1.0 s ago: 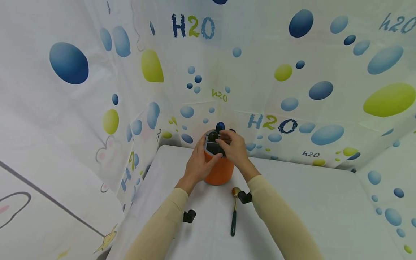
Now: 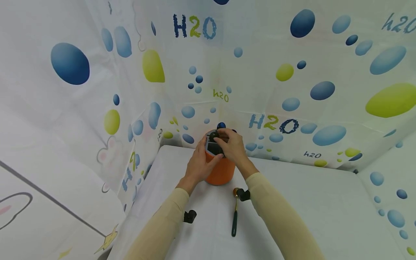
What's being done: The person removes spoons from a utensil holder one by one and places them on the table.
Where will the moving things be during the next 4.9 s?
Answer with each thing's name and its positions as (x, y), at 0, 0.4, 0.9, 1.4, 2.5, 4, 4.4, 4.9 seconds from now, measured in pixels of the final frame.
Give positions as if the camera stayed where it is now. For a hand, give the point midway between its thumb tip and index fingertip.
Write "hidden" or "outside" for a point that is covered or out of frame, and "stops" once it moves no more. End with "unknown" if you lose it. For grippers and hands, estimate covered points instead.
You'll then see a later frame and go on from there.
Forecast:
long black metal spoon: (214, 136) (213, 137) (213, 137) (213, 137) (215, 134) (218, 129) stops
right hand: (211, 134) (209, 135) (208, 135) (206, 134) (209, 130) (213, 124) (213, 122) (214, 120)

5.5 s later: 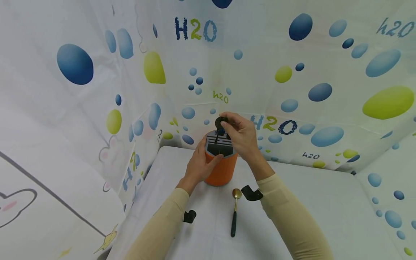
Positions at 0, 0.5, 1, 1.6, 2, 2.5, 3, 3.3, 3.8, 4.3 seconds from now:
long black metal spoon: (220, 126) (221, 123) (223, 121) (230, 123) (238, 128) (245, 132) (254, 131) (257, 135) (255, 147) (256, 153)
right hand: (216, 119) (217, 116) (220, 115) (230, 117) (237, 121) (244, 127) (254, 125) (257, 128) (253, 138) (253, 143)

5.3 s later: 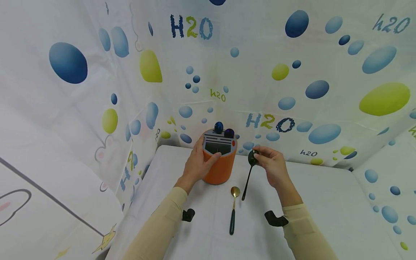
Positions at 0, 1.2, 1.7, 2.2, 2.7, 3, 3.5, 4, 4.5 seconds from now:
long black metal spoon: (252, 162) (250, 177) (250, 180) (250, 184) (249, 186) (249, 188) (247, 192) stops
right hand: (249, 152) (245, 167) (245, 170) (245, 174) (245, 176) (245, 178) (243, 182) stops

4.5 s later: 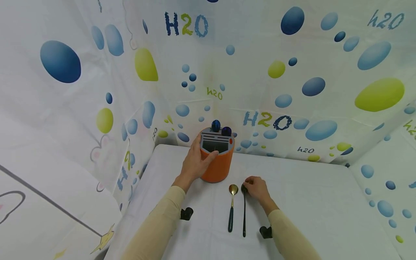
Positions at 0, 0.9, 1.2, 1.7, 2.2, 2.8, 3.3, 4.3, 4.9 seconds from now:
right hand: (240, 183) (241, 184) (240, 185) (241, 185) (242, 184) (246, 176) (244, 169) (241, 161) (241, 157)

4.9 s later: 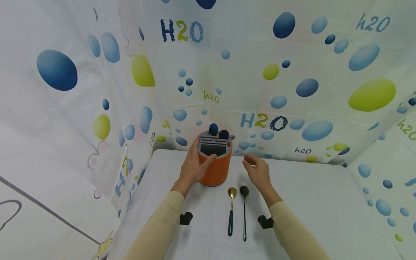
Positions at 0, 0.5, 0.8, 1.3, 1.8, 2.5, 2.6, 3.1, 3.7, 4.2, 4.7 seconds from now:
right hand: (239, 159) (237, 155) (235, 153) (234, 148) (232, 143) (229, 138) (229, 138) (226, 136) (223, 133) (221, 131) (218, 131)

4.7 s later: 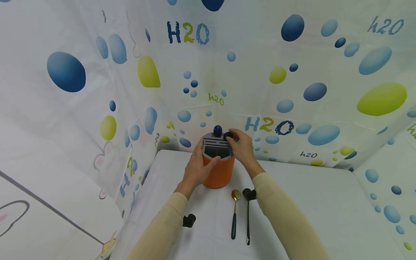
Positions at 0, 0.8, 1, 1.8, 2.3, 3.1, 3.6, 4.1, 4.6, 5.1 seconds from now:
dark purple metal spoon: (228, 136) (227, 137) (227, 137) (227, 136) (228, 135) (230, 133) (230, 131) (231, 128) stops
right hand: (223, 133) (223, 133) (223, 133) (222, 132) (223, 131) (224, 129) (224, 127) (225, 124) (226, 123) (228, 121)

